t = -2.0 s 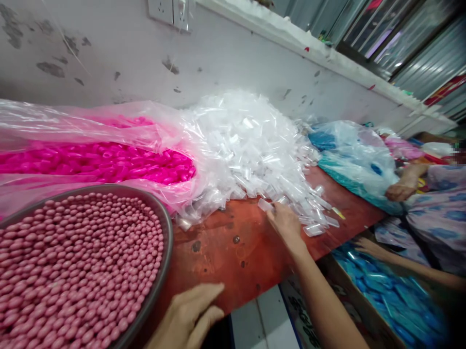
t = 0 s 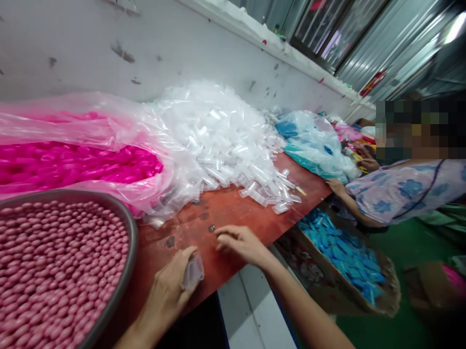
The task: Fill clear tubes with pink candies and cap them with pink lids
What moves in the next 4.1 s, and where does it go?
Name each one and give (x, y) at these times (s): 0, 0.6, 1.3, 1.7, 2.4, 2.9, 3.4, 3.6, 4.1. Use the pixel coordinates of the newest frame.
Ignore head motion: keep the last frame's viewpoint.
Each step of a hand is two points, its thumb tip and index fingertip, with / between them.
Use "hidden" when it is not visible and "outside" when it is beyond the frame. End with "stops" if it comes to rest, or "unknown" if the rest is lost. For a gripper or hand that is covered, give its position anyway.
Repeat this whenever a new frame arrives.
bunch of clear plastic tubes: (193, 271) (176, 261) (167, 261) (169, 267) (175, 293) (184, 253) (188, 257) (183, 249) (170, 250)
left hand: (193, 271)/(196, 249) (191, 262)/(184, 251) (185, 260)/(176, 248) (187, 267)/(176, 252) (172, 293)/(191, 269) (191, 276)/(176, 235) (201, 277)/(187, 235) (200, 267)/(182, 235) (187, 257)/(168, 236)
right hand: (223, 235)/(217, 230) (257, 204)/(257, 197) (238, 194)/(235, 191) (191, 283)/(181, 262) (166, 338)/(164, 272) (176, 279)/(178, 239) (187, 284)/(185, 236) (184, 274)/(188, 230) (181, 260)/(183, 252)

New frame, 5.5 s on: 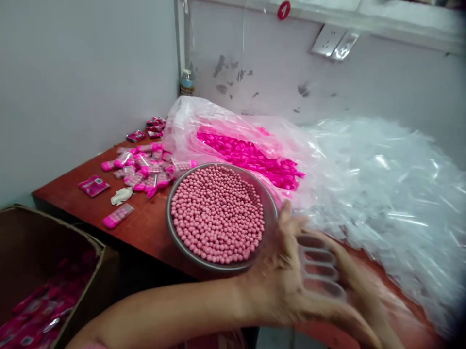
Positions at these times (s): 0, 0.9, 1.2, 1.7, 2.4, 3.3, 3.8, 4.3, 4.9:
bunch of clear plastic tubes: (319, 269) (215, 201) (218, 194) (225, 196) hidden hidden hidden hidden hidden
clear plastic tube: hidden hidden hidden hidden (218, 191) (216, 188) (209, 189) (212, 191) (216, 203)
pink lid: hidden hidden hidden hidden hidden (232, 187) (228, 186) (219, 186) (223, 200)
left hand: (372, 338)/(295, 204) (195, 200)/(196, 187) (213, 202)/(212, 199) (219, 195)/(220, 199) (215, 185)/(215, 184) (214, 185)/(219, 180) (210, 182)/(216, 181) (217, 194)/(226, 187) (216, 204)/(226, 200)
right hand: (299, 284)/(296, 231) (215, 216)/(213, 192) (214, 209)/(216, 184) (214, 207)/(214, 188) (278, 174)/(273, 175) (234, 190)/(228, 185) (231, 188)/(228, 178) (223, 192)/(219, 188) (224, 204)/(225, 205)

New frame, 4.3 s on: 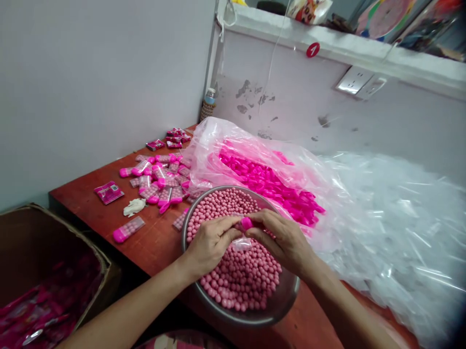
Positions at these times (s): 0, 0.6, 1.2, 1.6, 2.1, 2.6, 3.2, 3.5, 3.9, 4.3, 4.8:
clear plastic tube: (237, 227) (239, 238) (241, 236) (239, 240) (241, 238) (239, 232) hidden hidden hidden hidden hidden
clear plastic tube: (242, 244) (242, 244) (242, 244) (242, 244) (242, 244) (242, 244) (242, 244) (240, 241) (242, 233) (252, 238) (237, 242)
pink lid: (246, 223) (247, 237) (251, 234) (246, 238) (248, 234) (245, 222) hidden hidden hidden hidden hidden
left hand: (242, 231)/(252, 224) (238, 239)/(249, 236) (244, 235)/(255, 226) (242, 236)/(255, 228) (240, 233)/(252, 230) (236, 218)/(242, 214) (229, 198)/(230, 192) (228, 213)/(231, 208) (240, 234)/(248, 222) (245, 233)/(252, 237) (223, 221)/(228, 214)
right hand: (250, 231)/(246, 225) (248, 242)/(248, 243) (257, 232)/(243, 223) (250, 236)/(238, 229) (251, 227)/(238, 220) (255, 217)/(236, 213) (265, 237)/(261, 233) (246, 245)/(241, 236) (246, 244)/(249, 242) (260, 239)/(252, 228) (239, 248)/(239, 252)

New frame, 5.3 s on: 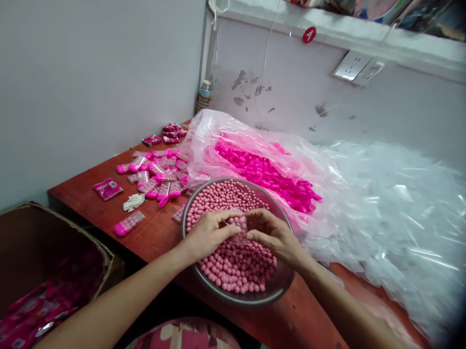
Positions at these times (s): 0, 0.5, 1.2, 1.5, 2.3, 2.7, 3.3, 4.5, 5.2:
clear plastic tube: (238, 226) (249, 223) (253, 221) (248, 216) (244, 214) (248, 215) (240, 219) (233, 216) (196, 169)
pink lid: hidden hidden hidden hidden hidden (297, 195) (249, 214) (237, 203) (199, 155)
left hand: (241, 228)/(249, 217) (247, 235)/(246, 189) (250, 223)/(258, 220) (243, 219)/(245, 210) (241, 218)/(245, 212) (244, 220)/(249, 213) (242, 225)/(252, 218) (237, 211)/(238, 209) (200, 166)/(201, 165)
right hand: (247, 234)/(245, 220) (253, 242)/(246, 228) (254, 237)/(255, 234) (272, 239)/(267, 230) (308, 202)/(310, 204) (296, 199)/(293, 201) (252, 226)/(249, 224) (231, 225)/(239, 195) (254, 214)/(252, 203)

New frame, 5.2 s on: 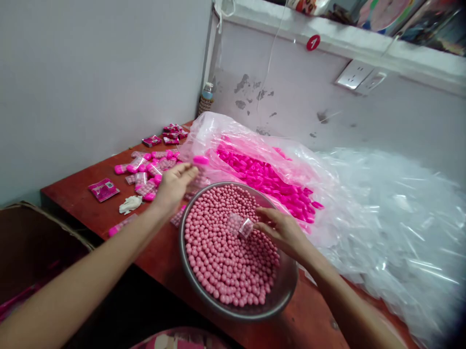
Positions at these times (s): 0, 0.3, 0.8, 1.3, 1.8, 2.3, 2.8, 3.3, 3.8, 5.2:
clear plastic tube: (246, 229) (247, 227) (251, 231) (248, 232) (246, 229) (248, 228) (252, 233) (242, 228) (242, 232) (237, 236)
pink lid: hidden hidden hidden hidden hidden hidden (314, 206) (249, 216) (248, 221) (245, 225)
left hand: (202, 171)/(203, 170) (206, 175)/(204, 162) (252, 235)/(260, 231) (253, 235)/(254, 224) (249, 232)/(251, 223) (251, 233)/(249, 223) (252, 235)/(255, 227) (245, 226)/(249, 220) (244, 234)/(254, 229) (238, 229)/(248, 223)
right hand: (255, 223)/(253, 210) (248, 231)/(252, 227) (259, 232)/(259, 234) (310, 208)/(304, 209) (317, 212)/(310, 214) (309, 215)/(310, 217) (313, 212)/(307, 211) (250, 235)/(247, 219) (257, 235)/(250, 222) (249, 243)/(245, 212)

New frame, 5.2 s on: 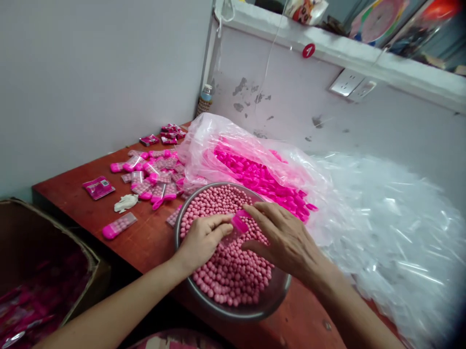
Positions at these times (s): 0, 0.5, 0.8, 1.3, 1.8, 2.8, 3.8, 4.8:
clear plastic tube: (232, 234) (231, 230) (210, 185) hidden hidden hidden hidden hidden
pink lid: (240, 223) (234, 216) (214, 173) hidden hidden hidden hidden hidden
left hand: (233, 226)/(243, 221) (232, 224)/(238, 217) (210, 178)/(213, 172) (224, 214)/(230, 203) (220, 214)/(225, 206) (233, 223)/(242, 217) (236, 227)/(237, 221) (244, 221)/(245, 217)
right hand: (244, 240)/(241, 210) (228, 237)/(236, 208) (240, 224)/(251, 193) (232, 223)/(233, 220) (241, 229)/(243, 237) (248, 227)/(245, 212) (245, 239)/(244, 233) (286, 208)/(286, 203)

